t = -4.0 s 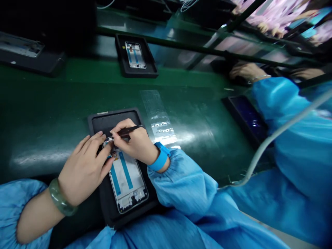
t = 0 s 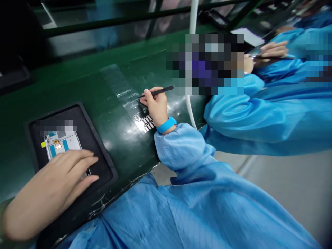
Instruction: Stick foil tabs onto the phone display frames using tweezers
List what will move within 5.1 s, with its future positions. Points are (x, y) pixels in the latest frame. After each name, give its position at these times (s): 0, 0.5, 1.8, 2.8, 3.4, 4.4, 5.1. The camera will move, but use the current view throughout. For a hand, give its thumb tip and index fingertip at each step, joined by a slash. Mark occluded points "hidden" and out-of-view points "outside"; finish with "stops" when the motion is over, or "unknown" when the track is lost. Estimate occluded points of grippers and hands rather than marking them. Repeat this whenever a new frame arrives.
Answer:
black tweezers: (156, 93) (150, 109) (108, 113) (75, 115) (62, 116) (65, 121) (67, 122)
black tray with phone display frame: hidden (70, 157) (70, 157) (70, 157) (80, 165) stops
small silver foil tab: hidden hidden (86, 137) (58, 154) (46, 137) (48, 141) (50, 141)
right hand: (144, 89)/(149, 92) (137, 110)/(144, 109) (83, 116)/(95, 115) (51, 128)/(61, 123) (42, 124)/(59, 122) (46, 135)/(57, 130) (49, 136)/(58, 132)

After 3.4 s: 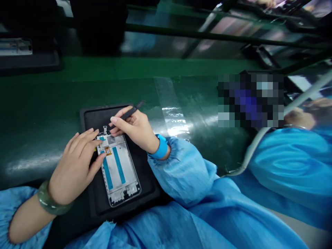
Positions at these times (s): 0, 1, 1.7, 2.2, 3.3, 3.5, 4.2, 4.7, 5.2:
black tweezers: (126, 115) (125, 120) (124, 120) (132, 113) (122, 128) (124, 126) (121, 127) (121, 126) (114, 121)
left hand: (103, 154)/(102, 141) (102, 156)/(102, 144) (101, 155)/(106, 142) (104, 154)/(107, 141) (104, 152)/(107, 137) stops
right hand: (110, 117)/(117, 117) (107, 128)/(113, 125) (107, 129)/(112, 126) (113, 117)/(118, 116) (110, 130)/(108, 130) (109, 130)/(109, 129) (106, 131)/(106, 129) (105, 131)/(106, 129) (103, 127)/(104, 126)

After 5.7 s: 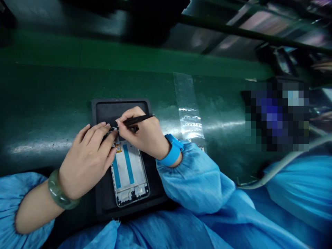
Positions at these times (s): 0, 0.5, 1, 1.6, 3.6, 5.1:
black tweezers: (135, 120) (136, 118) (131, 125) (167, 109) (236, 134) (217, 140)
black tray with phone display frame: (128, 160) (129, 159) (128, 159) (129, 159) (116, 41) (116, 41)
right hand: (119, 123)/(120, 123) (119, 122)/(121, 121) (119, 124)/(119, 124) (146, 106)/(141, 107) (219, 128)/(215, 127) (201, 138)/(201, 140)

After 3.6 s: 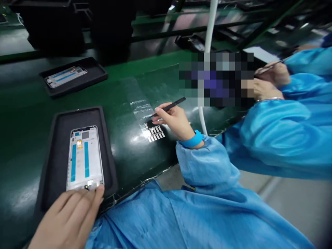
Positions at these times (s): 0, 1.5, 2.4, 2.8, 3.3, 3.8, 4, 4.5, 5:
black tweezers: (168, 108) (159, 118) (134, 113) (120, 111) (124, 108) (101, 118) (108, 115) stops
small silver foil tab: hidden (145, 129) (113, 128) (97, 126) (101, 122) (83, 134) (91, 130) stops
right hand: (154, 108)/(157, 109) (147, 120)/(151, 122) (121, 115)/(124, 114) (107, 112)/(111, 111) (108, 109)/(113, 108) (86, 122)/(94, 120) (93, 120)/(100, 118) (97, 118)/(104, 117) (95, 121)/(102, 119)

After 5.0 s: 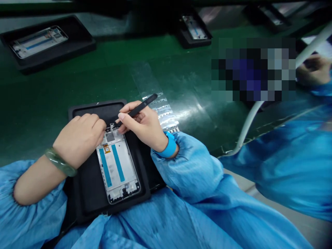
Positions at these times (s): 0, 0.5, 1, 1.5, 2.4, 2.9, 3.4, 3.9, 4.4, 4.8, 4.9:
black tweezers: (136, 110) (134, 112) (133, 113) (119, 117) (112, 121) (110, 106) (111, 111) (111, 112) (118, 108) (112, 109) (111, 111)
small silver foil tab: (113, 127) (111, 127) (107, 128) (100, 133) (88, 141) (90, 127) (93, 128) (93, 129) (97, 130) (94, 129) (93, 129)
left hand: (104, 131)/(101, 132) (101, 129)/(101, 130) (104, 137)/(102, 131) (100, 154)/(104, 151) (90, 147)/(92, 147) (93, 147)/(92, 139) (94, 148)/(93, 139) (93, 148)/(97, 138) (94, 146)/(99, 134) stops
right hand: (117, 115)/(122, 112) (116, 118)/(121, 114) (113, 118)/(118, 115) (104, 123)/(105, 118) (92, 131)/(98, 126) (92, 114)/(100, 113) (94, 121)/(100, 119) (97, 122)/(99, 120) (98, 115)/(101, 113) (93, 117)/(98, 114) (94, 119)/(98, 115)

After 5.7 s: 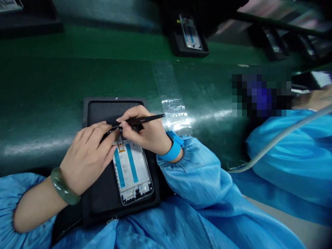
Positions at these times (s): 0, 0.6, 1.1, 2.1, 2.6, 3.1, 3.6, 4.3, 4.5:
black tweezers: (140, 121) (141, 124) (142, 127) (146, 124) (143, 132) (142, 137) (137, 131) (135, 121) (138, 117)
right hand: (123, 123)/(121, 122) (124, 124)/(121, 124) (123, 125)/(120, 123) (124, 126)/(124, 123) (121, 132)/(123, 130) (122, 134)/(120, 133) (118, 130)/(117, 129) (117, 124)/(119, 122) (120, 123)/(121, 121)

